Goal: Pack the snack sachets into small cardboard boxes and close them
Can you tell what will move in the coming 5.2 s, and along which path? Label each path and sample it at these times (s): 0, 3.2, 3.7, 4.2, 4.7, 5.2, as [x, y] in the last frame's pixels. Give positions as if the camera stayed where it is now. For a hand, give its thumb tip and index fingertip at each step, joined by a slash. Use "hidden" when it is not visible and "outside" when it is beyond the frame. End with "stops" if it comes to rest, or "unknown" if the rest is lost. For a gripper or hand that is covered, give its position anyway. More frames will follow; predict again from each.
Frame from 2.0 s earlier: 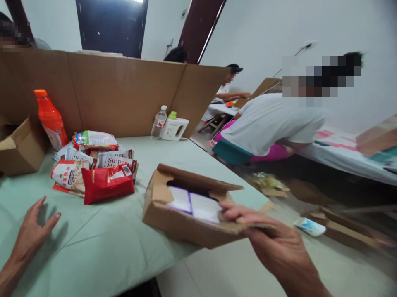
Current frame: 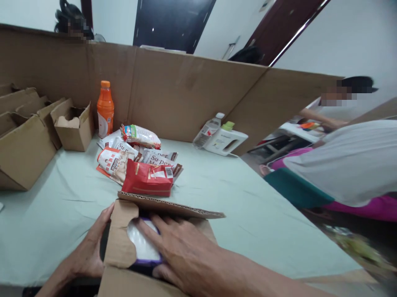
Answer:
cardboard box with torn flaps: [155, 247] [52, 150] stops
purple tissue pack: [143, 242] [193, 190] [189, 191] [193, 195] stops
left hand: [124, 270]/[115, 204] [67, 197]/[49, 187] [66, 197]/[47, 187] [73, 197]/[61, 184] [105, 227]/[103, 209] [135, 248]/[135, 224]
right hand: [157, 260]/[137, 226] [197, 182]/[204, 167] [189, 196]/[203, 175] [197, 248]/[194, 230] [172, 244]/[166, 226] [150, 237]/[147, 218]

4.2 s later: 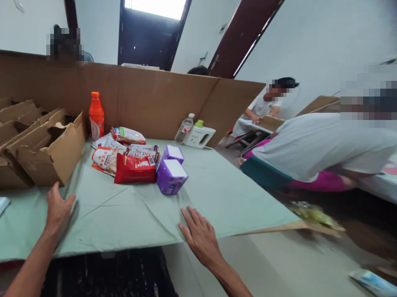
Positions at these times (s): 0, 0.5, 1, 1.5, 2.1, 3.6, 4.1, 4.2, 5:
cardboard box with torn flaps: [55, 151] [55, 151] [55, 151] [55, 151] [55, 151] hidden [115, 200] [124, 198] [126, 197]
purple tissue pack: [172, 177] [172, 177] [172, 177] [172, 177] [172, 177] [172, 177] [175, 183] [186, 179] [104, 195]
left hand: [73, 191]/[62, 181] [103, 213]/[101, 199] [130, 228]/[129, 209] [127, 227]/[128, 209] [113, 228]/[117, 210] unknown
right hand: [181, 224]/[180, 211] [160, 220]/[155, 208] [143, 219]/[139, 205] [141, 217]/[138, 203] [144, 220]/[140, 207] [158, 207]/[155, 194] [174, 179]/[182, 169] [186, 176]/[191, 163] [113, 206]/[98, 185]

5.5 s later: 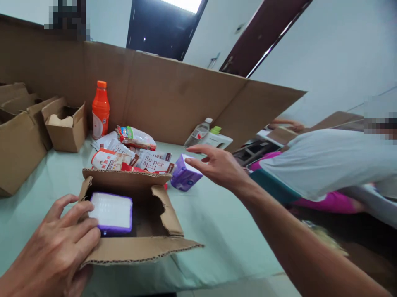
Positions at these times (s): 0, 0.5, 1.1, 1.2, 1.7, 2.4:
purple tissue pack: [186, 172] [201, 165] [157, 202] [169, 205] [142, 208] [143, 209]
left hand: [92, 246]/[104, 248] [92, 240]/[103, 243] [95, 249]/[99, 236] [96, 247]/[99, 236] [98, 249]/[105, 236] [84, 248]/[104, 217]
right hand: [183, 161]/[183, 152] [216, 155]/[219, 146] [174, 208]/[146, 175] [179, 211]/[145, 183] [152, 218]/[129, 194] [149, 217]/[136, 198]

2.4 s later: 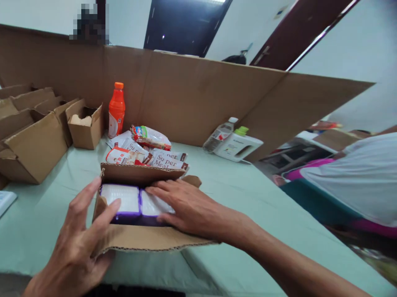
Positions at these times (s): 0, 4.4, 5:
cardboard box with torn flaps: [149, 210] [273, 163] [273, 163]

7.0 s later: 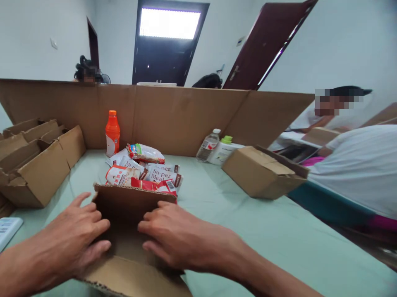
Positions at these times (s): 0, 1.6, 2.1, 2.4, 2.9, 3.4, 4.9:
taped cardboard box: [130, 239] [135, 243] [142, 249] [141, 243] [142, 240] [143, 228] [139, 230]
clear and red rice cracker bag: [146, 153] [185, 156] [131, 231] [140, 230] [140, 230] [140, 230] hidden
left hand: [107, 234]/[105, 241] [107, 239]/[92, 197] [104, 243]/[85, 203] [68, 242]/[64, 208] [91, 270]/[87, 218] [99, 243]/[102, 211] unknown
right hand: [147, 248]/[150, 243] [186, 184]/[167, 180] [143, 227]/[140, 233] [194, 206]/[185, 202] [184, 250]/[172, 217] [175, 242]/[169, 221] [182, 276]/[150, 224]

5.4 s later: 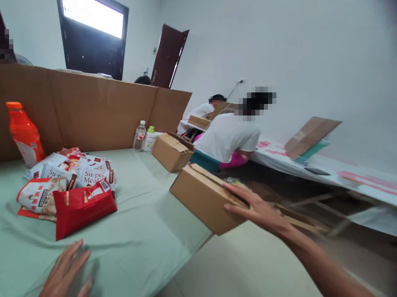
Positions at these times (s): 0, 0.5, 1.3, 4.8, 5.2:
taped cardboard box: [208, 198] [202, 179] hidden [79, 237] [79, 237]
open brown cardboard box: outside outside outside [32, 281] [16, 288]
orange and white snack sachet: [40, 196] [40, 196] [40, 196] outside outside
red snack packet: [84, 208] [84, 208] [96, 214] [20, 280] [20, 280]
right hand: [223, 204]/[219, 186] [213, 179]/[216, 169] [109, 216]/[119, 199] outside/[29, 188] outside

